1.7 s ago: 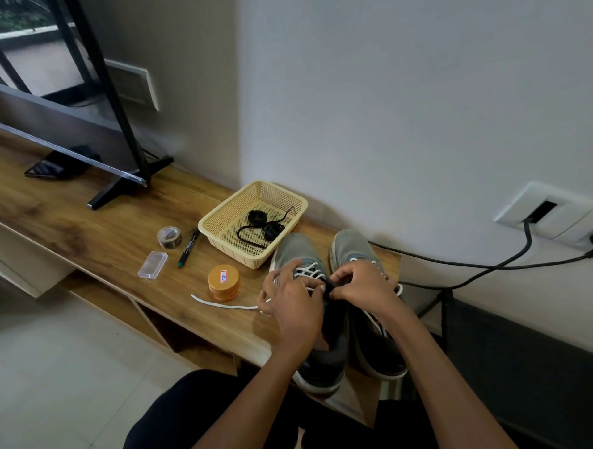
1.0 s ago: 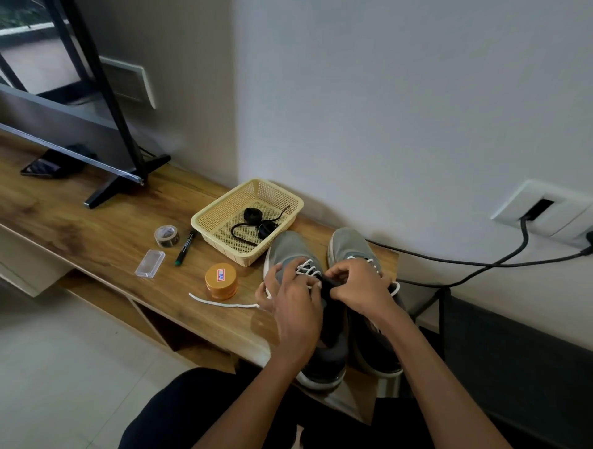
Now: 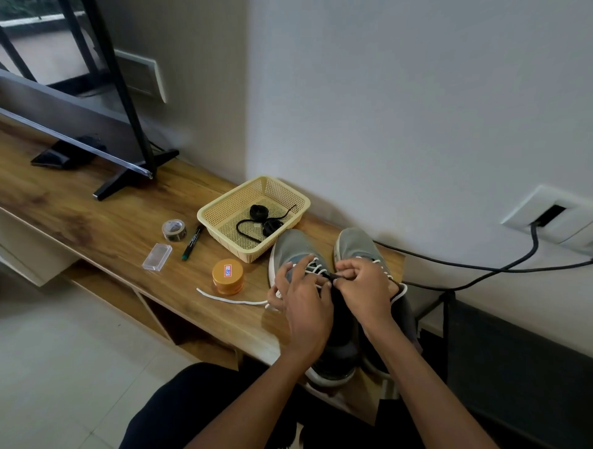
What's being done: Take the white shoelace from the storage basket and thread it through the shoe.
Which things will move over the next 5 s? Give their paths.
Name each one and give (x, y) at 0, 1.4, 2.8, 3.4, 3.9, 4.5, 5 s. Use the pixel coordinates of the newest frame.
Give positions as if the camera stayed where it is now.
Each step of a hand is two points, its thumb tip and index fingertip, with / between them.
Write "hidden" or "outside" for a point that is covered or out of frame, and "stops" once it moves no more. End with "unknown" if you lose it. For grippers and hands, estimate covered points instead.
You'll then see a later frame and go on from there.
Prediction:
white shoelace: (315, 268) (311, 273) (312, 271) (311, 271) (384, 202) (325, 271) (312, 272)
left hand: (325, 280)/(328, 282) (306, 282)/(282, 268) (288, 272)/(300, 275) (280, 263)/(286, 273) (385, 212)/(390, 197) (297, 235)/(301, 237) (312, 285)/(304, 286)
right hand: (333, 281)/(329, 266) (338, 275)/(330, 270) (337, 268)/(325, 268) (354, 263)/(355, 269) (368, 204)/(368, 201) (372, 202)/(381, 192) (321, 274)/(319, 276)

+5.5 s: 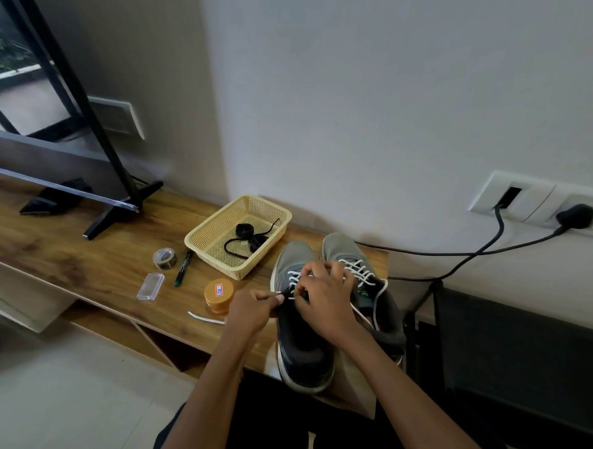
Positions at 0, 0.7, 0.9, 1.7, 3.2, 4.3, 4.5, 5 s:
left hand: (280, 303)/(282, 300) (283, 295)/(291, 288) (285, 292)/(295, 287) (287, 296)/(290, 288) (265, 288)/(273, 299) (225, 298)/(222, 297) (251, 294)/(258, 276) (273, 291)/(272, 297)
right hand: (298, 287)/(299, 288) (301, 296)/(300, 298) (305, 287)/(301, 292) (302, 284)/(301, 289) (324, 333)/(332, 302) (327, 290)/(334, 292) stops

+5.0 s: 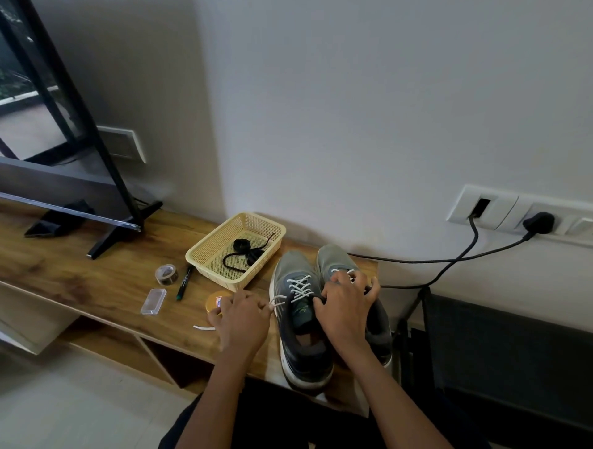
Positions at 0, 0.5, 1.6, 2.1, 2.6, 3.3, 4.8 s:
left hand: (270, 300)/(269, 306) (283, 289)/(280, 304) (299, 279)/(298, 276) (310, 315)/(308, 310) (308, 305)/(311, 307) (310, 300)/(313, 301) (291, 305)/(284, 278)
right hand: (315, 299)/(325, 299) (311, 273)/(309, 279) (310, 292)/(318, 290) (319, 287)/(318, 297) (314, 289)/(317, 297) (326, 294)/(316, 302) (325, 281)/(323, 288)

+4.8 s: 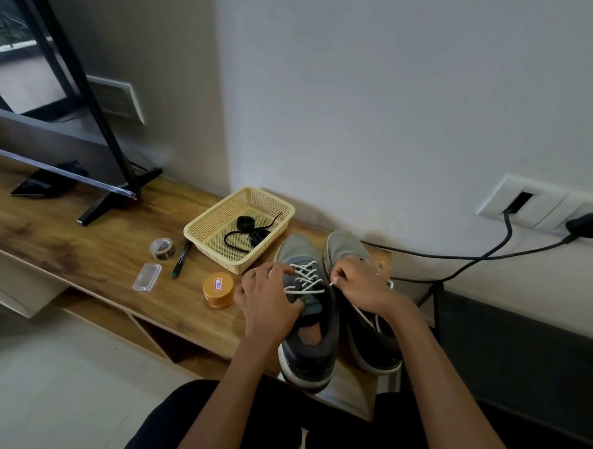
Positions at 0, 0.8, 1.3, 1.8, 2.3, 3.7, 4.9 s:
left hand: (298, 295)/(291, 265) (279, 287)/(276, 296) (278, 286)/(275, 296) (290, 287)/(292, 290) (280, 287)/(277, 296) (299, 277)/(298, 278) (292, 263)/(293, 268)
right hand: (337, 271)/(334, 279) (359, 260)/(354, 267) (336, 275)/(337, 279) (327, 280)/(322, 276) (336, 286)/(338, 289) (307, 272)/(306, 277) (315, 262)/(308, 266)

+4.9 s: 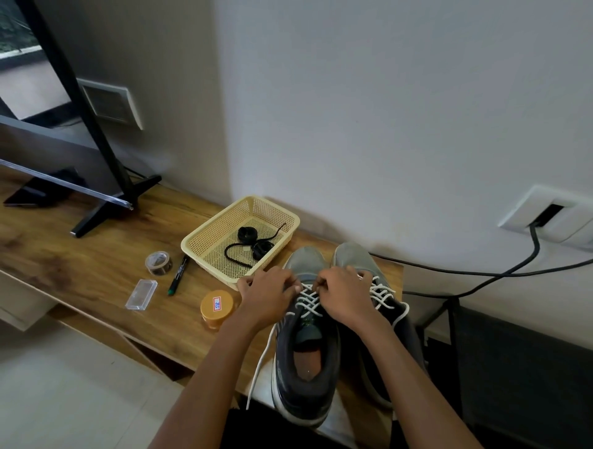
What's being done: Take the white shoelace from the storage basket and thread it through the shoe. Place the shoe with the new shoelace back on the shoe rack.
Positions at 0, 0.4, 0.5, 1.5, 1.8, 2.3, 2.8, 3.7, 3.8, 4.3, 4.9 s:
grey sneaker (left foot): (307, 336) (305, 339) (305, 339) (305, 339) (305, 339) (305, 339) (305, 339) (307, 342) (309, 345) (312, 340) (367, 331)
grey sneaker (right foot): (378, 324) (378, 324) (378, 324) (378, 324) (378, 324) (378, 324) (378, 324) (378, 324) (378, 324) (378, 326) (417, 337)
white shoelace: (308, 300) (308, 299) (308, 299) (314, 316) (308, 311) (307, 314) (308, 305) (309, 307) (309, 307) (314, 308) (375, 299)
left hand: (297, 280)/(298, 286) (278, 279)/(284, 290) (284, 302)/(286, 312) (322, 284)/(323, 293) (315, 349)/(331, 340) (281, 325)/(274, 322) (296, 330)/(292, 325) (305, 318)/(294, 299) (311, 323)/(299, 304) (315, 390)/(325, 359) (394, 445)/(386, 420)
right hand: (322, 279)/(314, 284) (339, 275)/(327, 282) (338, 301)/(329, 304) (347, 288)/(348, 294) (325, 328)/(316, 330) (342, 327)/(334, 331) (294, 343)/(302, 343) (323, 315)/(327, 301) (346, 314)/(347, 312) (400, 393)/(394, 355) (406, 435)/(411, 431)

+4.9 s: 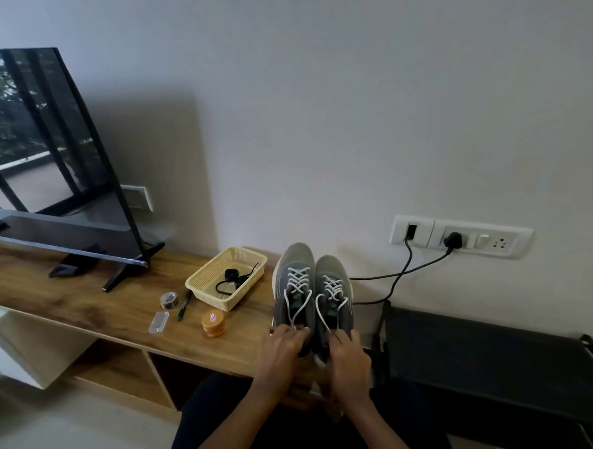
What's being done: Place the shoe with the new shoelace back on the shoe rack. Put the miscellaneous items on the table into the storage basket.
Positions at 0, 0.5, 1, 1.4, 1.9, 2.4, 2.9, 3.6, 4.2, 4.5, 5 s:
grey sneaker (left foot): (295, 300) (380, 227) (451, 209) (469, 223) (443, 316) (426, 333) (423, 342) stops
grey sneaker (right foot): (334, 309) (436, 240) (531, 218) (552, 236) (502, 328) (472, 339) (468, 347) (463, 343) (463, 343) (463, 343) hidden
white shoelace: (297, 282) (386, 213) (462, 194) (483, 209) (452, 305) (434, 318) (430, 323) (429, 324) (429, 324) (429, 324) hidden
left hand: (310, 352)/(311, 348) (388, 295)/(397, 278) (463, 297)/(480, 268) (482, 311)/(503, 283) (471, 401)/(481, 375) (459, 397)/(464, 384) (454, 394)/(459, 381) (446, 346)/(443, 332) (258, 302)/(265, 295) (221, 320)/(206, 305) (221, 322)/(205, 309)
right hand: (328, 362)/(327, 355) (438, 308)/(428, 307) (511, 304)/(516, 292) (527, 319)/(535, 307) (507, 396)/(505, 389) (480, 401)/(481, 382) (478, 379)/(475, 374) (465, 346)/(468, 340) (298, 294)/(296, 300) (258, 310)/(256, 314) (234, 309)/(221, 291)

